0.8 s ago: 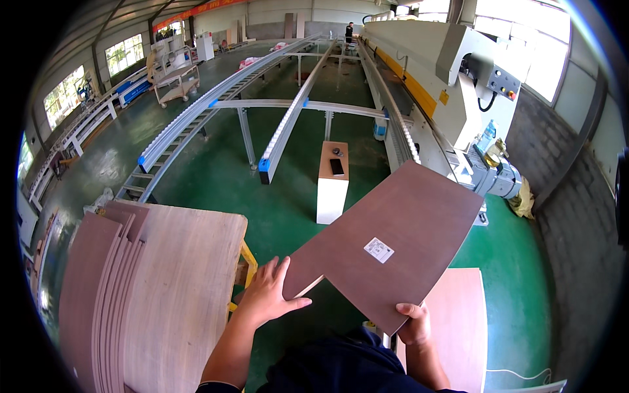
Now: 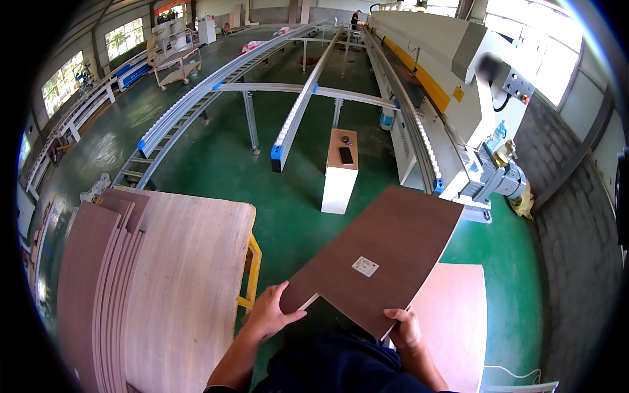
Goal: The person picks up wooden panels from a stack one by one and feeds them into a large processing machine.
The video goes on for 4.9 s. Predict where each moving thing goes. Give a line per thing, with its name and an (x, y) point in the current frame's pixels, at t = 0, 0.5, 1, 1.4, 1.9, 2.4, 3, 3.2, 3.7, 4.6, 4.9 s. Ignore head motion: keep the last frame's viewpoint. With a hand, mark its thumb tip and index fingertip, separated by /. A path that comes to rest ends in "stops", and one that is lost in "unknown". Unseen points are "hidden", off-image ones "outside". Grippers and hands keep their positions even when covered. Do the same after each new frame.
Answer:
L-shaped notched brown panel: (379, 255) (376, 274) (442, 293) (464, 318) (474, 306) (459, 301) (464, 293) stops
rectangular grooved brown panel: hidden hidden hidden hidden (483, 157) (483, 157) (483, 157) (483, 157) (476, 143) (480, 192) (439, 228)
left hand: (303, 313)/(285, 283) (302, 326)/(286, 299) (333, 307)/(331, 283) (289, 316)/(283, 307) (263, 332)/(261, 331) (286, 342)/(280, 339) (284, 344)/(280, 343) (274, 349)/(269, 350) (278, 365)/(275, 360) (350, 286)/(350, 287) (341, 259)/(353, 253)
right hand: (389, 313)/(386, 293) (379, 320)/(375, 305) (418, 328)/(417, 321) (440, 336)/(440, 335) (450, 328)/(452, 326) (438, 333)/(439, 334) (398, 295)/(396, 293) (434, 259)/(430, 260) (456, 180)/(451, 183) (464, 275)/(463, 261) (458, 302)/(451, 280)

